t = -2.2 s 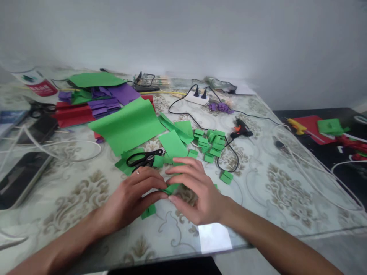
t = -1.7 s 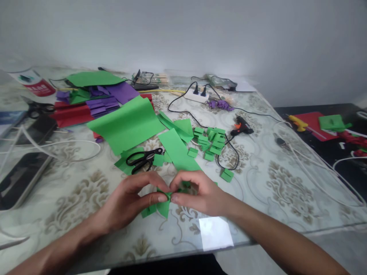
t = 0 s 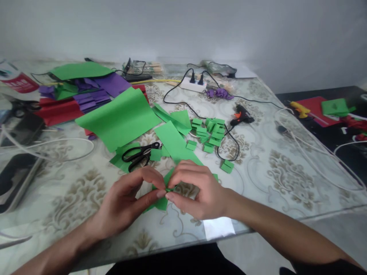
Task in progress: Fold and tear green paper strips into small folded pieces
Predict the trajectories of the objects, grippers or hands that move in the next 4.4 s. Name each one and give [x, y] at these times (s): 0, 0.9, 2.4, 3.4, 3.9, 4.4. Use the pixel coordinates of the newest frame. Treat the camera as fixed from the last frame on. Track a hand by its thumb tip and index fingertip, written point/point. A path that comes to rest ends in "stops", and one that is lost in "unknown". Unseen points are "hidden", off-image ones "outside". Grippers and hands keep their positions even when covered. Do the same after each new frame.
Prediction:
folded green paper strip: [164, 196] [171, 163] [179, 169] [177, 167] [180, 170] [177, 176]
left hand: [162, 192]/[161, 191] [154, 183]/[161, 184] [159, 183]/[171, 181] [157, 179]/[166, 178] [161, 179]/[153, 165] [165, 178]/[165, 172]
right hand: [167, 197]/[170, 195] [173, 183]/[169, 189] [173, 175]/[172, 170] [172, 176]/[170, 168] [172, 174]/[172, 168] [168, 177]/[171, 173]

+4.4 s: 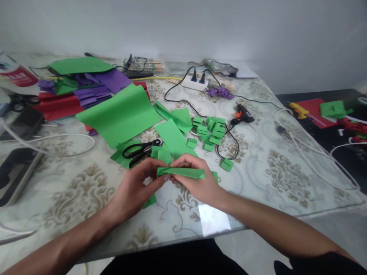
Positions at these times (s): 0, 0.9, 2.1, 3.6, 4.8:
folded green paper strip: [178, 173] [165, 177] [153, 187] [175, 184] [171, 183]
left hand: [166, 175]/[166, 169] [165, 176]/[164, 171] [165, 179]/[160, 172] [165, 185]/[166, 173] [163, 189]/[173, 168]
right hand: [169, 174]/[172, 170] [171, 175]/[167, 170] [166, 182]/[169, 169] [173, 172]/[173, 166] [176, 171]/[169, 169]

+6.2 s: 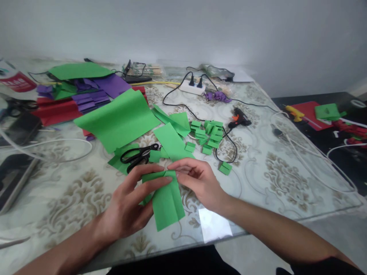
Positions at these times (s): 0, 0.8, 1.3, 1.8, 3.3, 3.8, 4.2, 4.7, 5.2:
folded green paper strip: [166, 199] [164, 199] [164, 200] [159, 203] [162, 206] [162, 205] [163, 207] [163, 207] [158, 203]
left hand: [153, 189]/[169, 181] [154, 189]/[167, 183] [156, 190]/[167, 186] [151, 187]/[163, 186] [155, 191]/[165, 188] [154, 191]/[163, 188] [154, 194]/[164, 190] [155, 196]/[163, 192] [148, 189]/[161, 188]
right hand: [172, 175]/[168, 169] [168, 177]/[167, 172] [167, 180]/[168, 170] [171, 174]/[167, 170] [164, 183]/[165, 177] [165, 183]/[164, 176] [162, 184]/[164, 178] [162, 185]/[165, 181] [164, 180]/[167, 178]

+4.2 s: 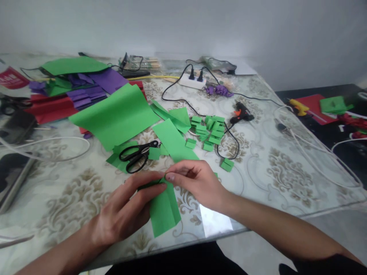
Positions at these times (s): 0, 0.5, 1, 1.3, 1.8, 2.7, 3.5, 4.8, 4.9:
folded green paper strip: [163, 206] [163, 206] [157, 202] [156, 200] [147, 178] [154, 181] [161, 175] stops
left hand: [154, 192]/[164, 188] [155, 194]/[163, 190] [148, 187]/[160, 187] [148, 185]/[160, 185] [149, 174]/[154, 175] [156, 177]/[160, 176] [152, 186]/[159, 162] [162, 185]/[163, 178] [162, 184]/[164, 178]
right hand: [162, 182]/[164, 176] [162, 183]/[165, 179] [164, 179]/[167, 176] [166, 176]/[168, 176] [166, 181]/[162, 169] [161, 186]/[159, 174] [163, 181]/[168, 179] [160, 193]/[173, 175] [161, 194]/[172, 175]

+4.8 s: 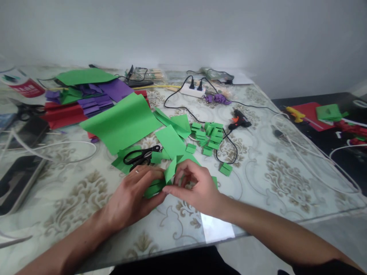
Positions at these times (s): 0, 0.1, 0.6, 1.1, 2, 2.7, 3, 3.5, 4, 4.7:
folded green paper strip: [165, 178] [164, 178] [163, 180] [164, 180] [166, 178] [168, 176] [168, 175] [168, 174] [168, 171] [168, 170]
right hand: [162, 194]/[174, 178] [162, 195]/[173, 178] [160, 200]/[168, 179] [162, 199]/[176, 183] [165, 192]/[177, 188] [170, 183]/[173, 186] [171, 182]/[175, 185] [170, 181]/[174, 184] [171, 179]/[175, 183] [168, 184]/[175, 181]

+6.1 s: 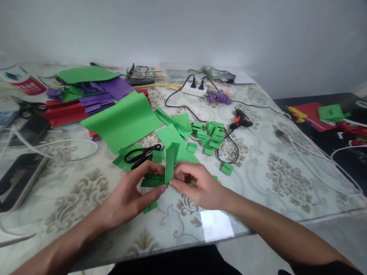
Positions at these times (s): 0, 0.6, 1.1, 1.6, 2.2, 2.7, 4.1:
folded green paper strip: [168, 168] [163, 162] [163, 162] [154, 167] [153, 171] [154, 173] [158, 180]
right hand: [170, 184]/[179, 186] [163, 192]/[170, 180] [166, 187]/[170, 177] [168, 183]/[168, 175] [167, 184]/[170, 176] [168, 183]/[171, 176] [169, 182]/[171, 180]

